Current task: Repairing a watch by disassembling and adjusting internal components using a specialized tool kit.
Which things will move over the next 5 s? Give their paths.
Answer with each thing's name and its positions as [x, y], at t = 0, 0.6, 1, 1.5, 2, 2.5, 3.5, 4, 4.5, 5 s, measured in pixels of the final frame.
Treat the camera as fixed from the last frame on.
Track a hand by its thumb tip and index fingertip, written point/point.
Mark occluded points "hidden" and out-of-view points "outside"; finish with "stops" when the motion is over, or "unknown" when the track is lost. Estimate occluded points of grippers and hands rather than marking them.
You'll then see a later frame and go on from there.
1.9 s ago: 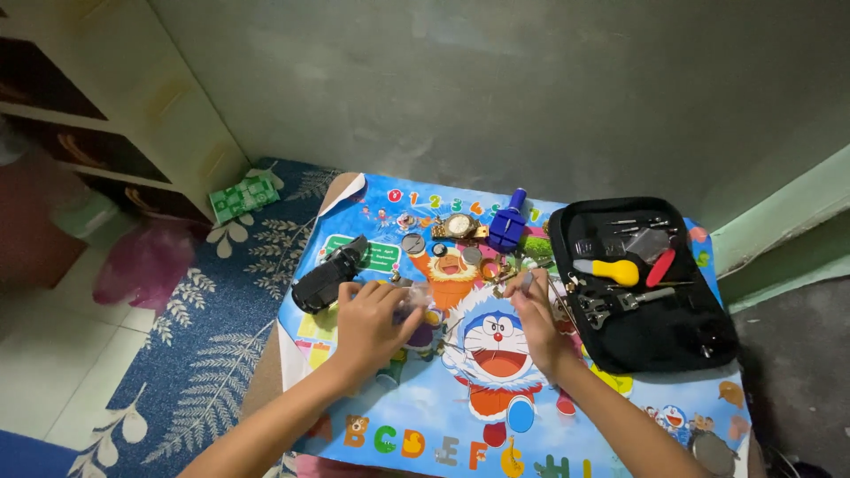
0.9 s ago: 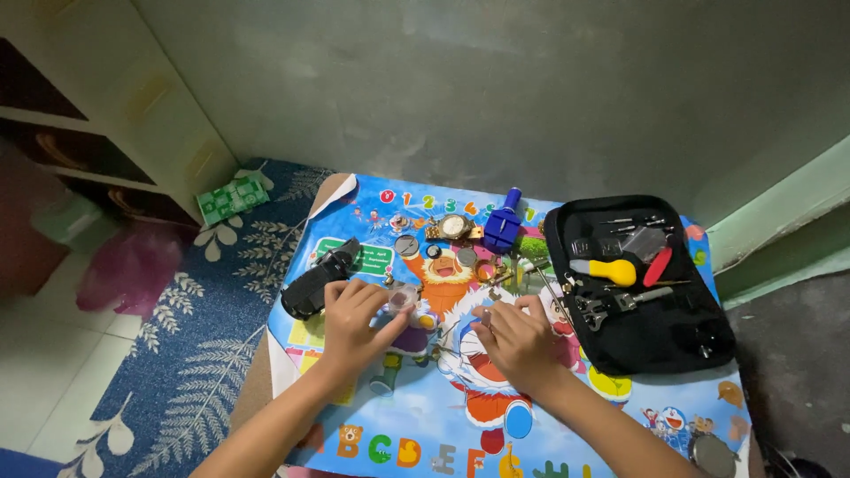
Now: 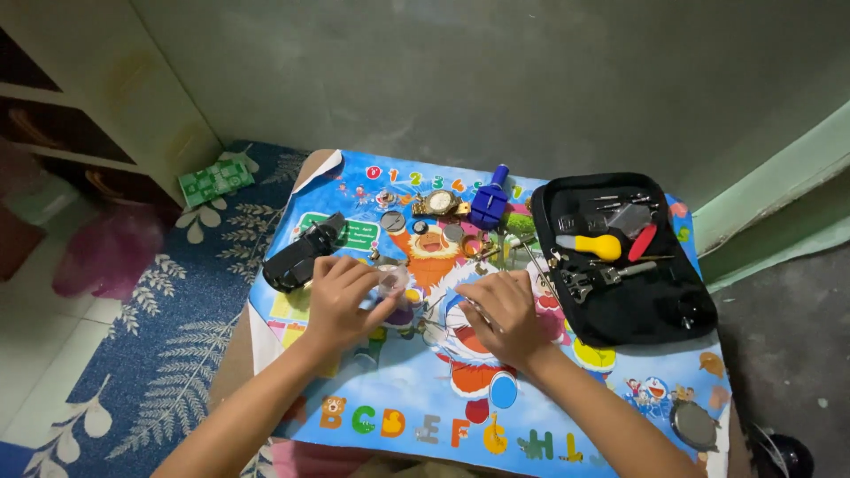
metal tweezers: [478, 312] [475, 317] [475, 318] [468, 320] [472, 323] [477, 312] [446, 352] [448, 351] [477, 343] [475, 335]
small clear plastic case: [390, 280] [382, 274] [384, 272] [392, 278] [390, 275] [389, 272] [388, 274] [392, 276] [405, 308] [406, 310]
left hand: [402, 284]/[388, 280] [395, 273]/[376, 281] [399, 270]/[381, 278] [402, 281]/[386, 281] [399, 278]/[389, 279] [402, 277]/[390, 276] [401, 280]/[390, 275] [404, 282]/[392, 275] [417, 316]/[412, 300] [418, 322]/[414, 304]
right hand: [458, 301]/[456, 289] [452, 311]/[447, 291] [452, 318]/[448, 300] [443, 324]/[469, 326] [444, 326]/[470, 330] [447, 316]/[467, 326] [409, 349]/[417, 349] [412, 345]/[424, 352] [457, 332]/[440, 325] [448, 324]/[443, 327]

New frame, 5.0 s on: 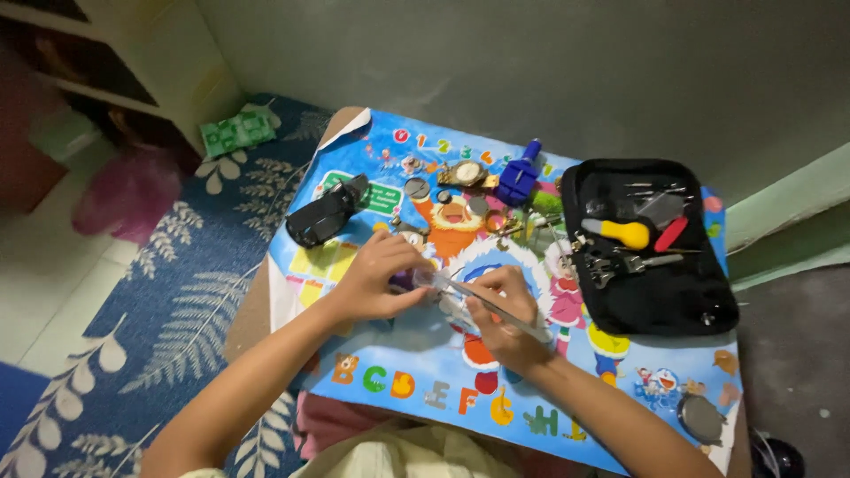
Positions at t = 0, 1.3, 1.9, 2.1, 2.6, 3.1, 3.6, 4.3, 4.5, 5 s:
metal tweezers: [494, 308] [509, 319] [506, 319] [504, 317] [510, 314] [511, 316] [508, 326] [499, 321] stops
right hand: [467, 295]/[461, 298] [476, 317]/[500, 338] [471, 320]/[494, 338] [475, 329]/[498, 333] [476, 309]/[490, 325] [474, 314]/[492, 328] [478, 310]/[500, 332] [472, 317]/[498, 336] stops

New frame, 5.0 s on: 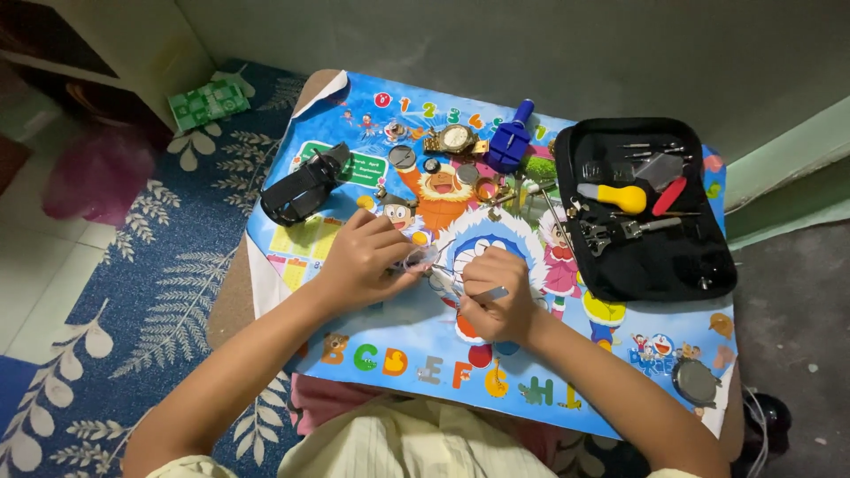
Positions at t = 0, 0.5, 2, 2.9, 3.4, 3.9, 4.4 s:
metal tweezers: [483, 296] [529, 286] [502, 296] [491, 300] [486, 303] [486, 290] [522, 299]
small clear plastic case: [420, 260] [421, 260] [420, 270] [423, 273] stops
left hand: [427, 265]/[415, 253] [426, 268]/[419, 252] [427, 275]/[414, 260] [424, 277]/[415, 262] [429, 275]/[412, 261] [429, 281]/[414, 266] [428, 285]/[417, 268]
right hand: [461, 290]/[484, 307] [485, 273]/[495, 302] [466, 291]/[487, 315] [459, 292]/[483, 315] [457, 292]/[483, 314] [461, 282]/[475, 311] [494, 271]/[477, 276]

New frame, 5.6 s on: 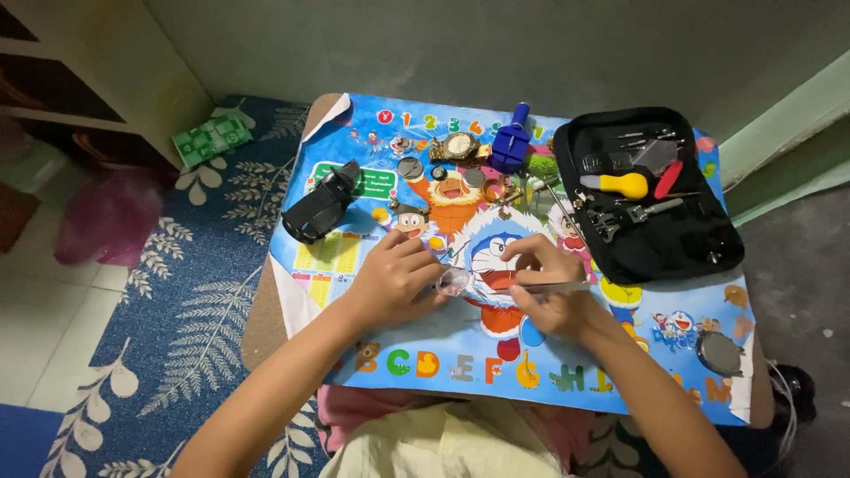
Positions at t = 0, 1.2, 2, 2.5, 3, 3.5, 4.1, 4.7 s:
metal tweezers: [542, 288] [527, 290] [544, 292] [507, 300] [500, 312] [496, 324] [525, 326] [509, 319]
small clear plastic case: [453, 281] [453, 283] [455, 285] [448, 273] [447, 266] [446, 266] [451, 287] [455, 288]
left hand: [456, 288]/[445, 272] [453, 285]/[447, 272] [453, 291]/[447, 276] [453, 278]/[440, 265] [449, 271]/[437, 258] [449, 271]/[437, 258] [456, 298]/[444, 278] [452, 296]/[443, 276]
right hand: [508, 287]/[523, 297] [496, 283]/[498, 311] [513, 279]/[504, 271] [477, 299]/[488, 312] [468, 307]/[478, 319] [470, 302]/[482, 315] [489, 304]/[486, 308] [483, 308]/[480, 308]

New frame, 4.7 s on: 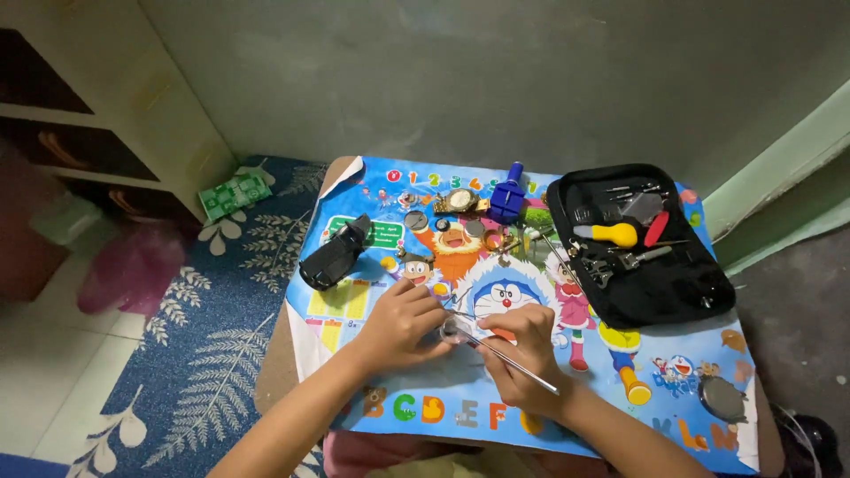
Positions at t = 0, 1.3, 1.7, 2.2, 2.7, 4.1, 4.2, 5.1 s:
metal tweezers: [509, 360] [505, 364] [495, 377] [496, 369] [499, 358] [528, 360] stops
small clear plastic case: [457, 329] [454, 321] [453, 319] [448, 317] [449, 316] [440, 303] stops
left hand: [454, 338]/[446, 318] [459, 327]/[446, 307] [459, 328]/[448, 303] [460, 321]/[448, 299] [460, 321]/[449, 296] [450, 311]/[444, 288] stops
right hand: [484, 350]/[481, 349] [479, 337]/[472, 325] [469, 339]/[464, 332] [468, 334]/[464, 330] [469, 334]/[467, 334] [503, 360]/[497, 352] stops

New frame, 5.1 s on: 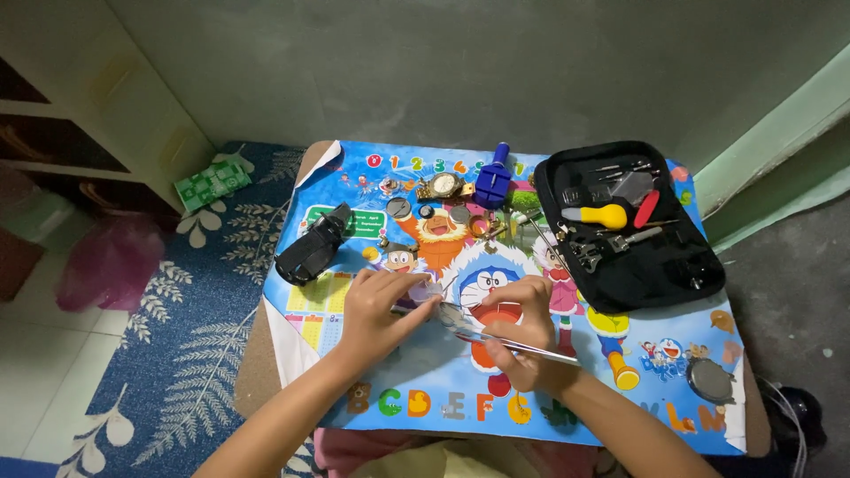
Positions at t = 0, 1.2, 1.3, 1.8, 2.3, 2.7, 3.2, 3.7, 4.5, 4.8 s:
metal tweezers: [519, 345] [535, 314] [530, 314] [500, 354] [491, 357] [489, 357] [512, 330] [509, 303] [515, 307] [510, 315]
small clear plastic case: [424, 292] [436, 317] stops
small round watch movement: [450, 315] [432, 317] stops
left hand: [436, 300]/[429, 276] [454, 329]/[446, 303] [453, 331]/[447, 304] [450, 324]/[448, 296] [447, 323]/[446, 295] [447, 325]/[449, 298] [447, 322]/[446, 301] [450, 327]/[448, 299] stops
right hand: [491, 345]/[486, 342] [506, 291]/[498, 259] [509, 287]/[506, 249] [475, 312]/[468, 312] [469, 313]/[471, 324] [471, 309]/[470, 323] [488, 305]/[473, 313] [487, 293]/[477, 299] [490, 288]/[512, 320] [491, 292]/[505, 321]

